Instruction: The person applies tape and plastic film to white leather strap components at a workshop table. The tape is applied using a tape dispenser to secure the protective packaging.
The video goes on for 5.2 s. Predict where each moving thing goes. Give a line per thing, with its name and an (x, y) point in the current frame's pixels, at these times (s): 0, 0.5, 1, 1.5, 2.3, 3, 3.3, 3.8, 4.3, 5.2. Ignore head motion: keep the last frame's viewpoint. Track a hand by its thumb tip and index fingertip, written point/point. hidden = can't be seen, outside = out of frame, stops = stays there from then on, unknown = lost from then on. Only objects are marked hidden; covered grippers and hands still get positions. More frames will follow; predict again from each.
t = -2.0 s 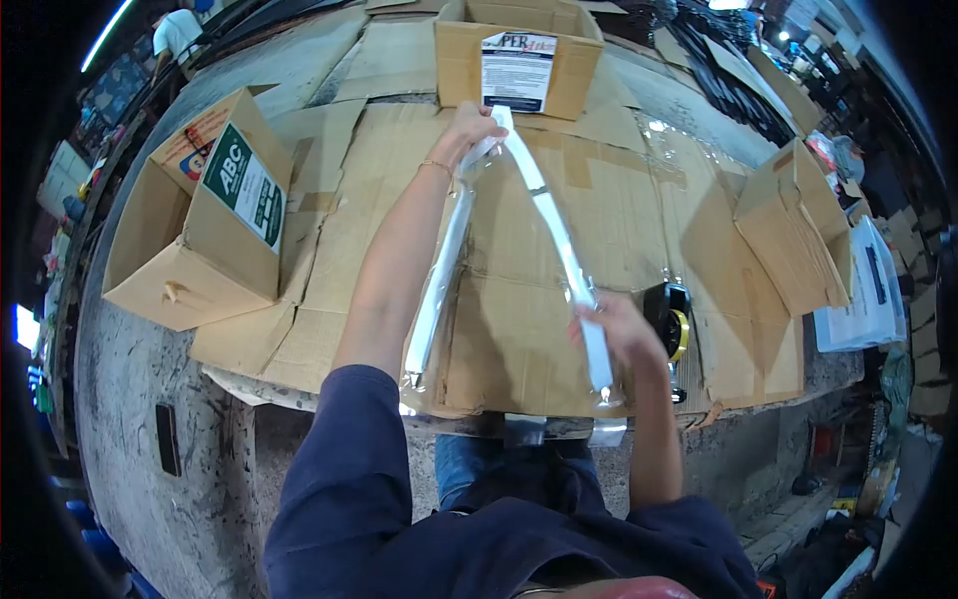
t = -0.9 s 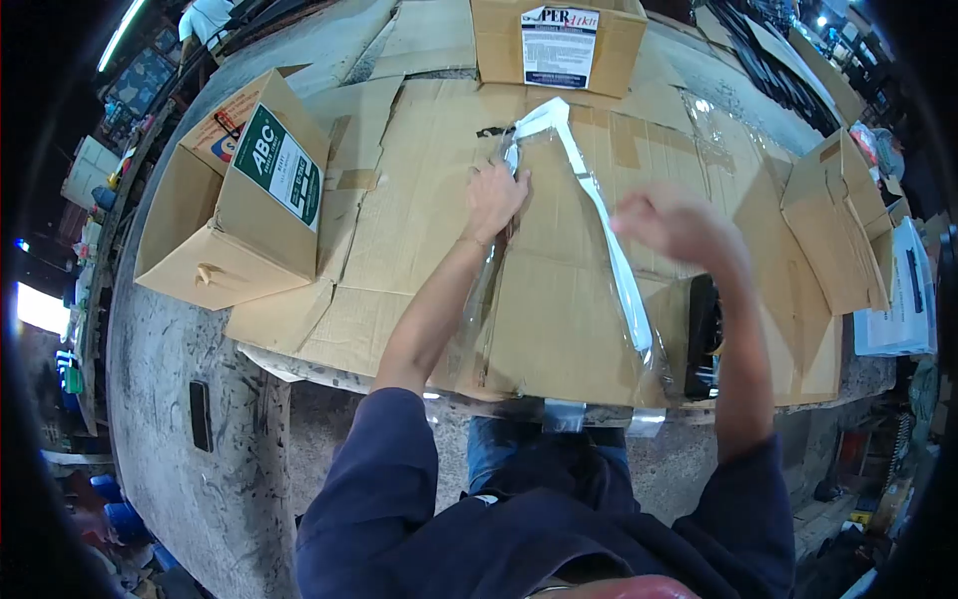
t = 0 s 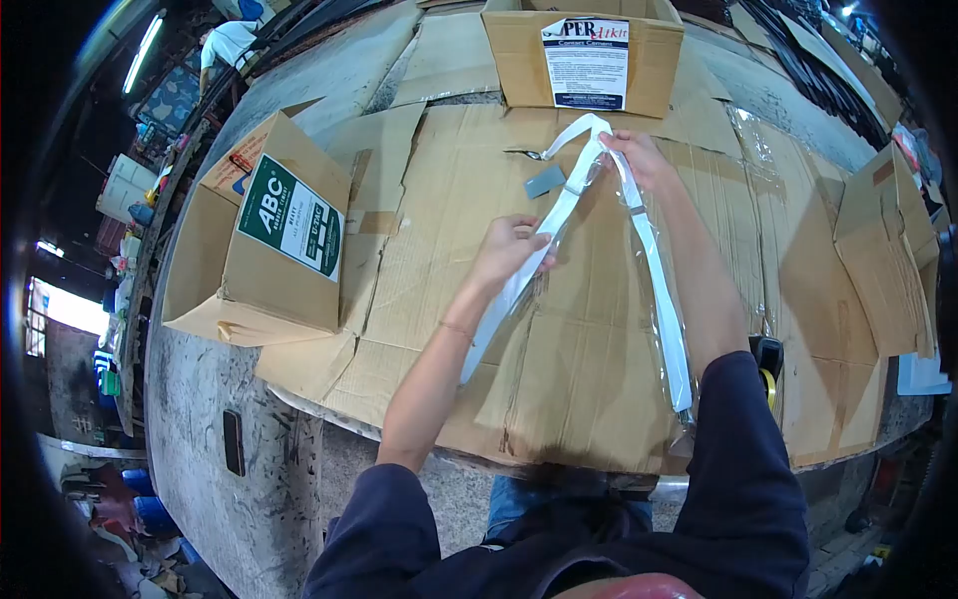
white Y-shaped suspenders in clear plastic sleeves: (569, 198) (579, 209) (560, 200) (587, 165) (557, 198) (554, 217) (568, 233) (582, 256) (580, 292) (593, 268)
left hand: (549, 238)/(544, 229) (522, 360)/(524, 353) (551, 236)/(534, 220) (563, 179)/(550, 177) (535, 229)/(525, 243) (457, 349)/(463, 357) (496, 394)/(504, 388) (525, 401)/(527, 413) (547, 401)/(553, 405) (588, 337)/(583, 306)
right hand: (600, 135)/(596, 141) (609, 142)/(614, 145) (613, 137)/(631, 131) (610, 151)/(622, 142) (606, 160)/(619, 145) (604, 160)/(616, 147) (604, 159)/(615, 149) (609, 182)/(615, 160) (557, 372)/(570, 359) (555, 426)/(569, 394)

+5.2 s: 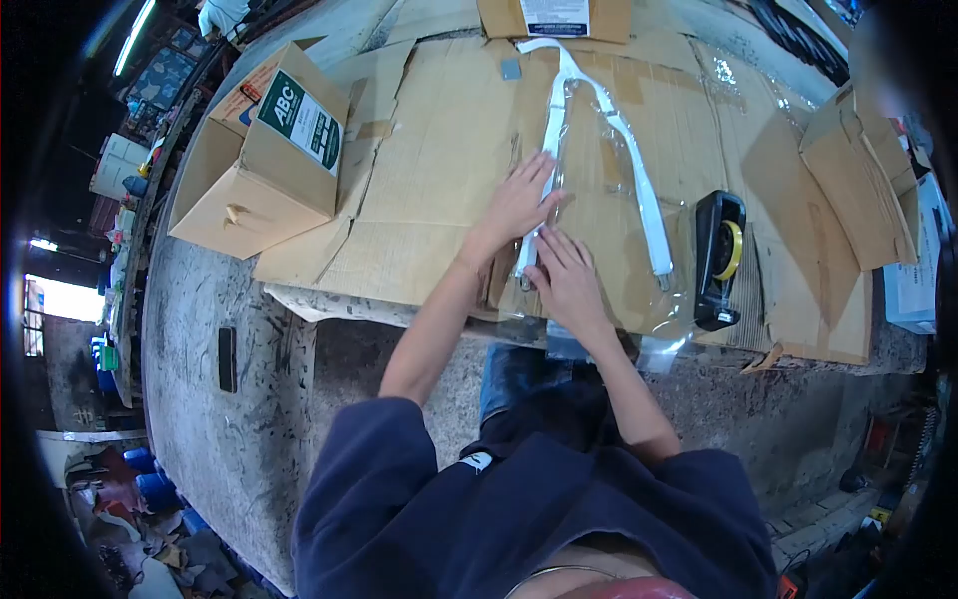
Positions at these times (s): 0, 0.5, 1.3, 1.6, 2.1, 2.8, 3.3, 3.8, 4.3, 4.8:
white Y-shaped suspenders in clear plastic sleeves: (555, 127) (560, 104) (534, 193) (534, 193) (536, 194) (541, 182) (542, 191) (544, 183) (549, 167) (548, 164)
left hand: (558, 191)/(551, 165) (582, 167)/(573, 133) (496, 357)/(481, 349) (488, 351)/(470, 340) (495, 293)/(486, 265) (518, 272)/(502, 226) (497, 339)/(500, 330) (518, 288)/(518, 283) (533, 242)/(535, 234) (534, 246)/(536, 233)
right hand: (532, 269)/(544, 239) (555, 279)/(545, 259) (546, 302)/(520, 288) (539, 335)/(515, 321) (522, 317)/(518, 304) (519, 288)/(529, 257) (531, 321)/(522, 296) (537, 277)/(540, 261) (543, 203)/(548, 196) (590, 253)/(590, 243)

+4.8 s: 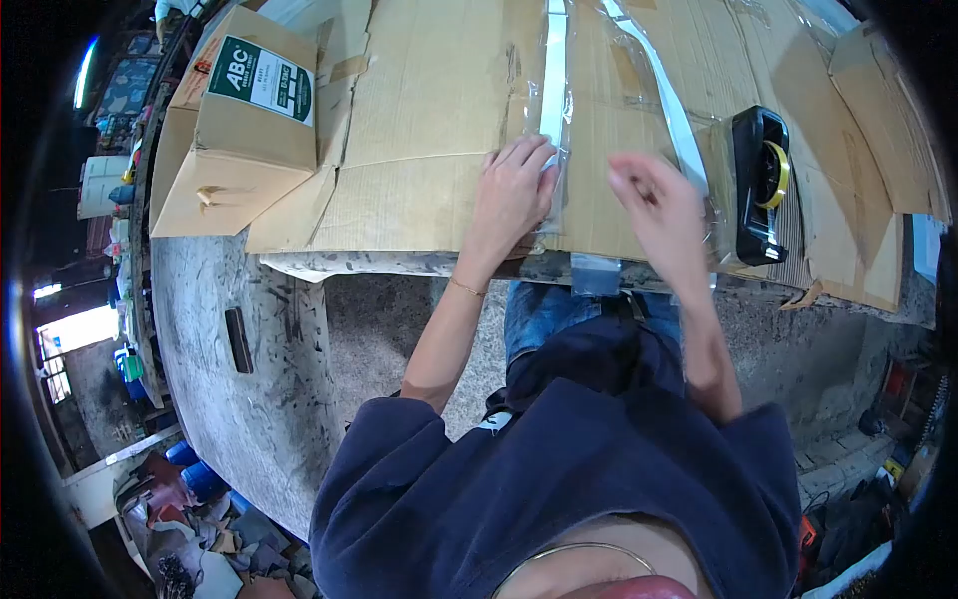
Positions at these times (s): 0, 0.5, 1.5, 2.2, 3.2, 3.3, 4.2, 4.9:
left hand: (549, 171)/(550, 156) (557, 183)/(563, 155) (559, 181)/(568, 154) (552, 183)/(559, 154) (550, 184)/(550, 152) (550, 184)/(550, 153) (558, 198)/(545, 150) (557, 198)/(546, 151)
right hand: (619, 178)/(618, 165) (804, 241)/(795, 234) (778, 274)/(783, 258) (731, 276)/(739, 258) (550, 119)/(551, 122) (550, 120)/(551, 123) (550, 133)/(540, 86) (550, 120)/(555, 124)

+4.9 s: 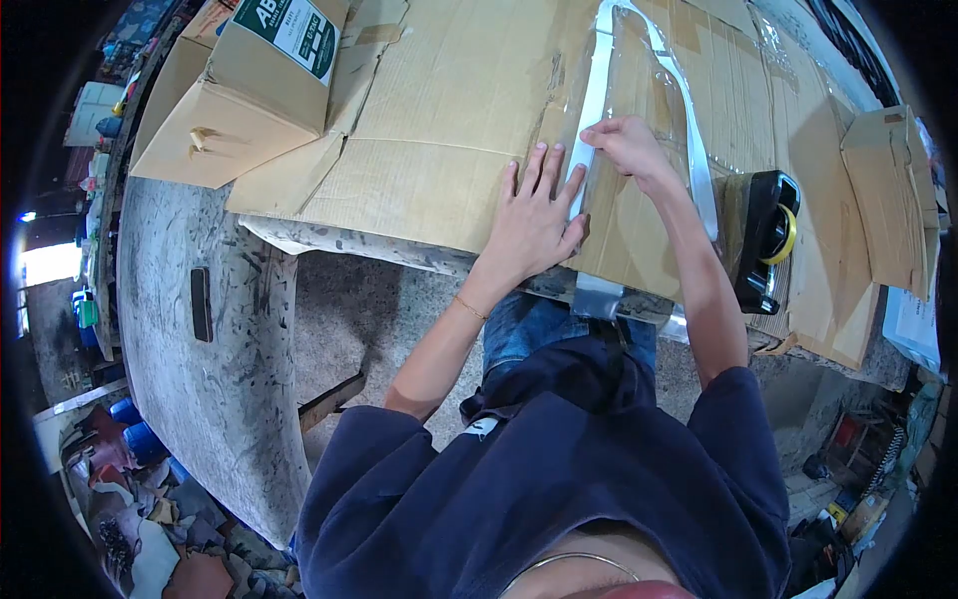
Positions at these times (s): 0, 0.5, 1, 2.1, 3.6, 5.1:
white Y-shaped suspenders in clear plastic sleeves: (596, 87) (596, 87) (598, 81) (634, 66) (677, 154) (668, 182)
right hand: (584, 137)/(585, 141) (582, 150)/(586, 140) (581, 132)/(601, 116) (689, 298)/(718, 265) (665, 325)/(663, 293) (699, 347)/(700, 349)

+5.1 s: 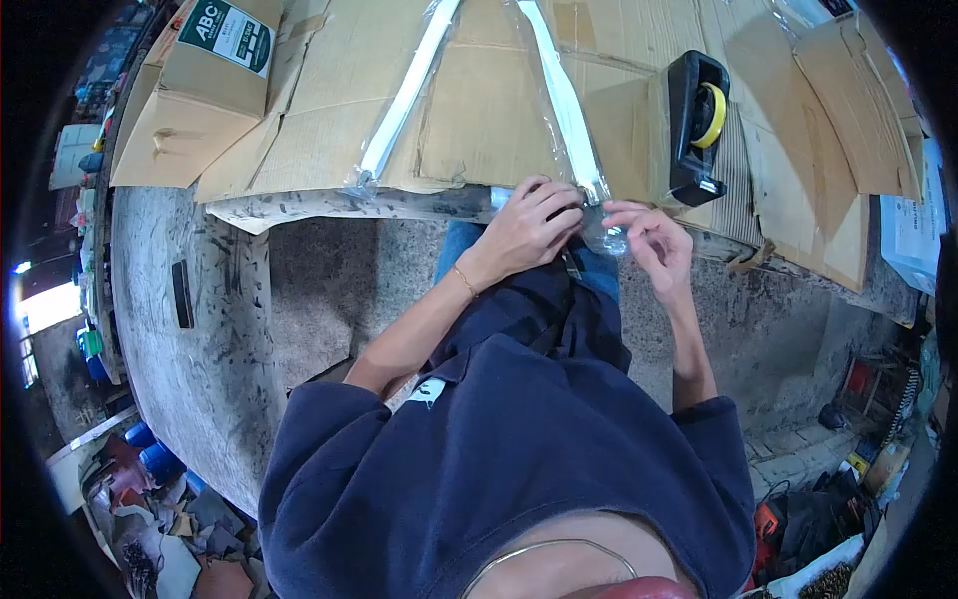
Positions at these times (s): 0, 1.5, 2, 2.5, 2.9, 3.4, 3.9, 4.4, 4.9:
white Y-shaped suspenders in clear plastic sleeves: (554, 75) (560, 72) (567, 73) (567, 73) (567, 73) (567, 73) (567, 73) (562, 59) (562, 48)
left hand: (566, 230)/(579, 214) (585, 150)/(574, 114) (587, 153)/(579, 113) (590, 155)/(583, 115) (591, 154)/(583, 114) (590, 155)/(583, 115) (587, 153)/(576, 112) (581, 139)/(572, 100) (591, 143)/(581, 77)
right hand: (629, 238)/(630, 241) (616, 215)/(625, 195) (713, 174)/(709, 175) (733, 174)/(724, 171) (716, 206)/(723, 191) (696, 227)/(711, 183) (603, 111)/(600, 109) (595, 101)/(600, 78) (609, 89)/(603, 86)

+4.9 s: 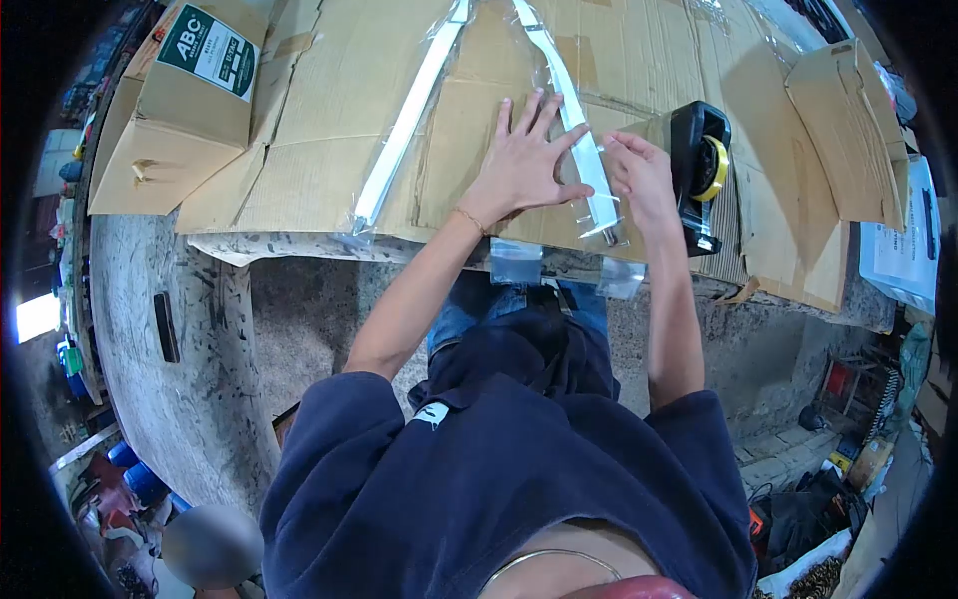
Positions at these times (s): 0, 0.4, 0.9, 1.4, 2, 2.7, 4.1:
white Y-shaped suspenders in clear plastic sleeves: (566, 90) (561, 84) (560, 77) (560, 80) (562, 80) (552, 66) outside
left hand: (592, 194)/(585, 124) (591, 192)/(585, 124) (573, 155)/(581, 125) (571, 156)/(582, 123) unknown
right hand: (614, 139)/(607, 135) (596, 135)/(618, 99) (606, 138)/(607, 125) (591, 144)/(586, 147) (584, 151)/(585, 149) (585, 138)/(607, 127) unknown

